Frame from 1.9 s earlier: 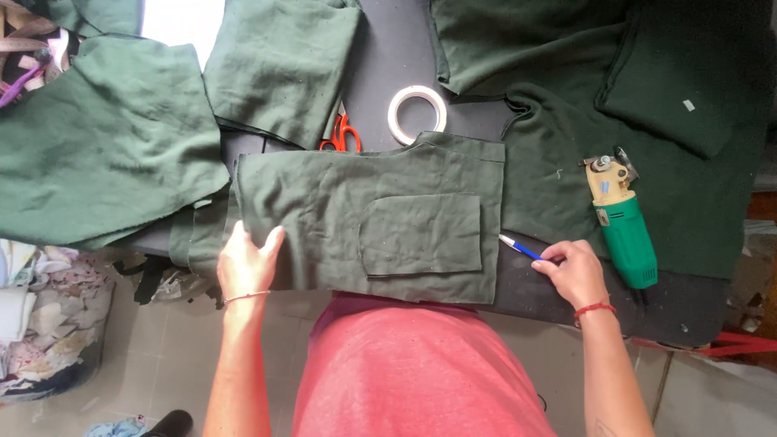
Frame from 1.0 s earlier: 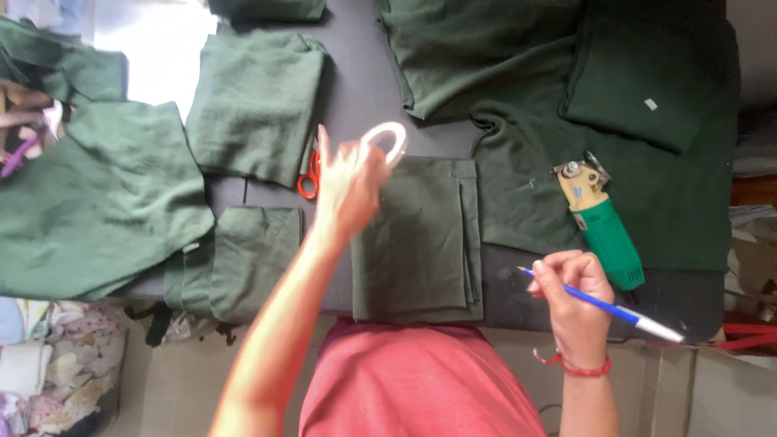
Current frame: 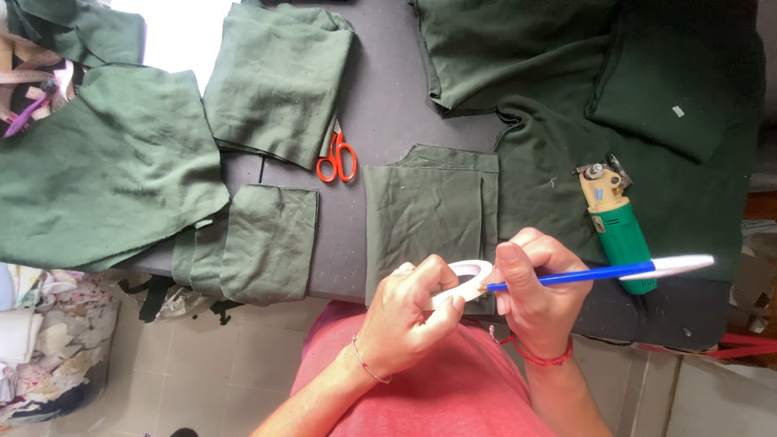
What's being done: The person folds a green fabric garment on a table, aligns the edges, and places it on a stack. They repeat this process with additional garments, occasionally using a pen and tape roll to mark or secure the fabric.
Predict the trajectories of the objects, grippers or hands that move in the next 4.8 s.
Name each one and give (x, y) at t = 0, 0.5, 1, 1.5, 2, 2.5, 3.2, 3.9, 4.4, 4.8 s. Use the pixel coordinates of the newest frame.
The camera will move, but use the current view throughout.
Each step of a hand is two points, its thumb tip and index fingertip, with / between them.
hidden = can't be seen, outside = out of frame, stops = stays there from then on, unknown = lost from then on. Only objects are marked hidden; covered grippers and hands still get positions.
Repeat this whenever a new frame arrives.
blue pen with white cap: (597, 274) (604, 279) (564, 325) (479, 312) (458, 279) (458, 238) (571, 339) (559, 272) (553, 262) (553, 262)
white tape roll: (459, 282) (463, 284) (444, 262) (403, 247) (305, 182) stops
green garment pieces with pocket: (431, 225) (431, 225) (431, 225) (431, 225) (431, 225) (433, 230) outside (645, 77) stops
green fabric trouser panel: (277, 85) (277, 85) (277, 85) (277, 85) (277, 85) (277, 85) (277, 85) (277, 85) (277, 85) (262, 66)
small white tape label: hidden hidden hidden (442, 256) (433, 252) (436, 238) outside (698, 76) stops
left hand: (458, 299)/(447, 299) (458, 298)/(448, 298) (447, 275)/(434, 280) (433, 252)/(438, 244) (333, 187)/(338, 174) (397, 242)/(373, 233) outside (399, 247)/(404, 234) (330, 109)/(307, 87) (295, 70)/(287, 69)
right hand: (501, 249)/(508, 282) (504, 245)/(515, 284) (511, 249)/(499, 230) (449, 248)/(449, 254) (437, 248)/(442, 245) (461, 234)/(474, 216) (549, 320)/(556, 317) (562, 280)/(570, 268) (415, 213)/(417, 202) (354, 186)/(351, 183)

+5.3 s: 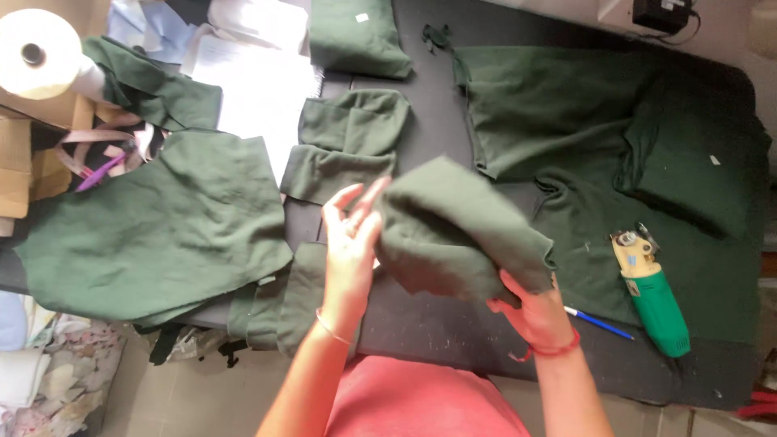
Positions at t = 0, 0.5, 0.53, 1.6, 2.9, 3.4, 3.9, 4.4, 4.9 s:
green fabric trouser panel: (464, 231) (457, 278) (457, 277) (461, 263) (407, 273) stops
green fabric trouser panel: (164, 231) (164, 231) (164, 231) (164, 231) (164, 231) (177, 229) (140, 194) (287, 236) (419, 195)
left hand: (376, 219)/(371, 196) (462, 289)/(444, 277) (455, 286)/(441, 276) (482, 303)/(460, 271) (281, 263)/(280, 249) (266, 262)/(258, 252) (39, 241)/(76, 201) (66, 344)/(80, 271) (247, 226)/(241, 219)
right hand: (502, 270)/(495, 243) (460, 340)/(460, 301) (456, 349)/(453, 304) (472, 300)/(474, 286) (520, 259)/(522, 250) (409, 257)/(404, 246) (232, 320)/(230, 293) (473, 237)/(455, 224) (689, 246)/(673, 241)

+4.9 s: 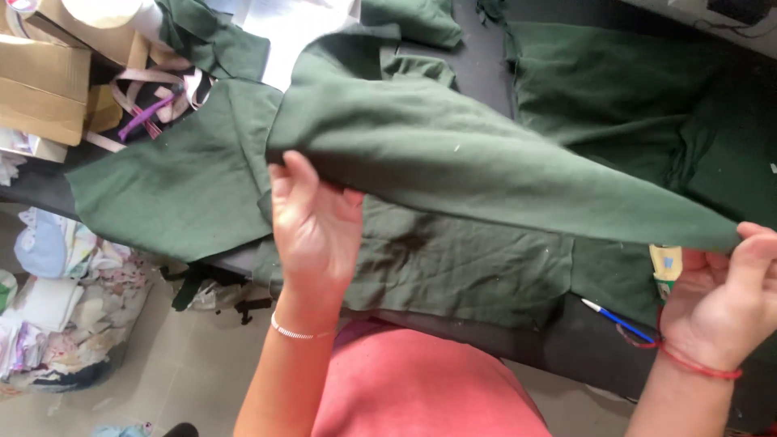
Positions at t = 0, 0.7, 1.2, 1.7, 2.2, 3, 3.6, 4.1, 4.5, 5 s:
green fabric trouser panel: (455, 267) hidden hidden (400, 270) (424, 257) (490, 229) (543, 206) stops
green fabric trouser panel: (467, 158) (460, 249) (457, 253) (457, 255) (458, 248) (458, 246) (455, 244) (456, 246) (452, 247) (449, 256)
left hand: (301, 160)/(296, 151) (356, 285)/(350, 281) (363, 253)/(338, 235) (412, 269)/(416, 262) (403, 254)/(403, 244) (367, 177)/(361, 169) (397, 222)/(406, 220) (364, 171)/(361, 171) (365, 173)/(363, 170) (381, 249)/(382, 250)
right hand: (755, 238)/(735, 235) (571, 313)/(570, 304) (565, 304)/(569, 291) (476, 279)/(474, 264) (477, 274)/(474, 265) (480, 272)/(476, 263) (479, 271)/(475, 262) (480, 274)/(477, 264) (479, 272)/(479, 261) (466, 254)/(463, 248)

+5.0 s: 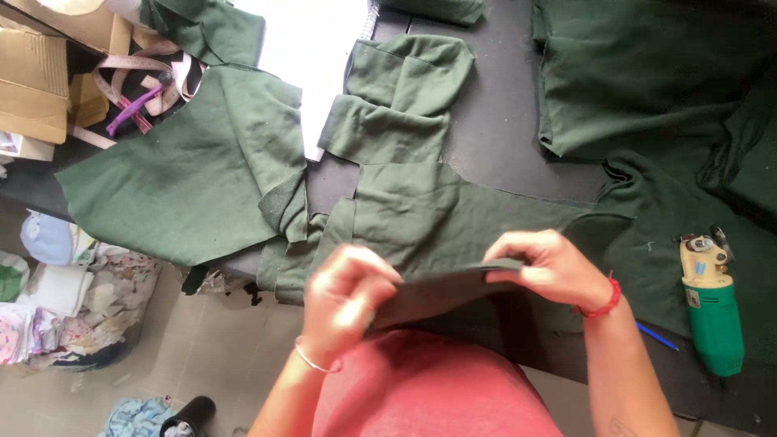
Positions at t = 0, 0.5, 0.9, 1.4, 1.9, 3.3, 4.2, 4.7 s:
green fabric trouser panel: (467, 285) (460, 244) (461, 245) (476, 253) (470, 253) (537, 251) (488, 268) (482, 265)
left hand: (391, 276)/(393, 277) (370, 185)/(348, 171) (369, 185)/(353, 174) (371, 188)/(354, 179) (366, 184)/(346, 172) (503, 258)/(496, 242) (376, 291)/(368, 278) (398, 310)/(379, 286)
right hand: (484, 272)/(481, 266) (454, 184)/(453, 186) (464, 203)/(479, 202) (584, 218)/(593, 213) (590, 218)/(603, 224) (563, 316)/(562, 310) (587, 322)/(593, 326) (626, 323)/(634, 313)

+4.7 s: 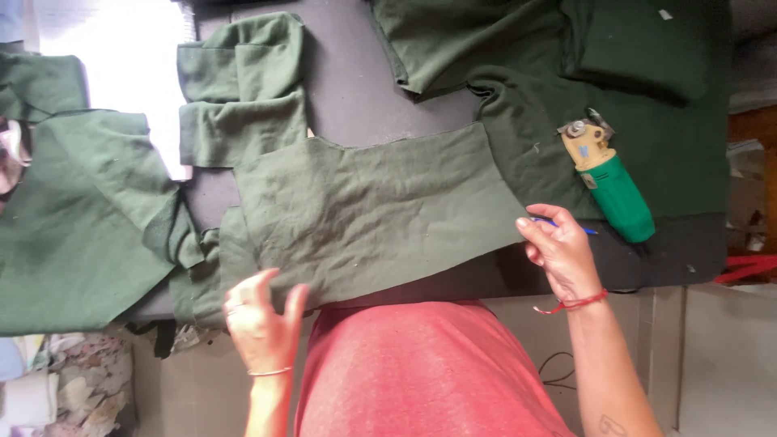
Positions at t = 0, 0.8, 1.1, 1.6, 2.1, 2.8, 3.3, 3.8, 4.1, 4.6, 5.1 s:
green fabric trouser panel: (340, 240) (340, 240) (340, 240) (340, 240) hidden hidden (363, 221) (364, 226) (360, 229) (365, 236) (362, 236)
green fabric trouser panel: (379, 218) (382, 208) (366, 162) (370, 186) (374, 214) (367, 213) (379, 193) (370, 197) (363, 200) stops
left hand: (309, 290)/(278, 274) (320, 301)/(321, 254) (205, 240)/(217, 207) (210, 277)/(229, 294) (255, 316)/(274, 299) (250, 188)/(238, 200) (306, 255)/(325, 247) (300, 264)/(304, 255) (319, 253)/(317, 242) (320, 270)/(308, 261) (319, 256)/(311, 248)
right hand: (521, 222)/(529, 212) (532, 172)/(540, 167) (531, 86)/(541, 83) (579, 191)/(594, 185) (511, 234)/(514, 229) (440, 198)/(440, 190) (413, 173)/(391, 189) (394, 186)/(387, 191) (375, 204)/(380, 198) (375, 204)/(379, 199) (368, 211)/(375, 206)

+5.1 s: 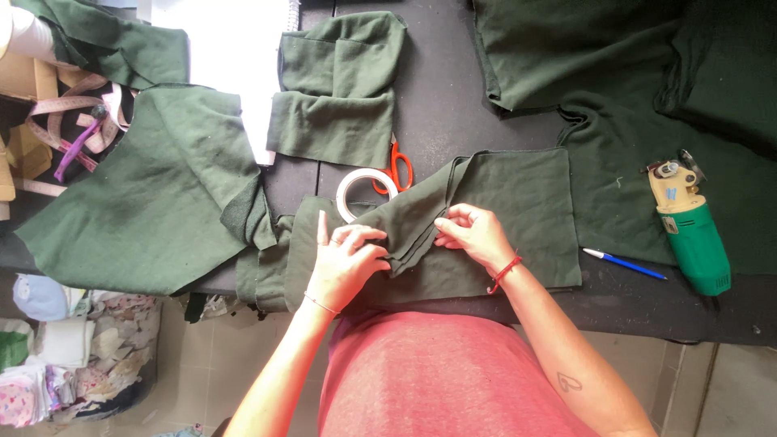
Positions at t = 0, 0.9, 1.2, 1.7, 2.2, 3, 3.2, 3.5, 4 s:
green fabric trouser panel: (437, 249) (488, 211) (571, 214) (520, 224) (523, 226) (516, 220) (519, 216) (516, 224) (519, 226)
green fabric trouser panel: (437, 212) (481, 159) hidden hidden hidden hidden hidden hidden hidden
left hand: (390, 261)/(382, 252) (356, 222)/(352, 203) (347, 275)/(388, 287) (377, 286)/(391, 261) (381, 298)/(409, 290) (414, 271)/(421, 268) (414, 266)/(426, 265) (401, 287)/(409, 287) (394, 285)/(407, 285)
right hand: (438, 222)/(443, 218) (616, 198)/(621, 173) (742, 301)/(722, 279) (637, 282)/(623, 265) (633, 281)/(621, 269) (608, 269)/(635, 245) (582, 285)/(597, 251) (605, 273)/(600, 269) (615, 280)/(612, 270)

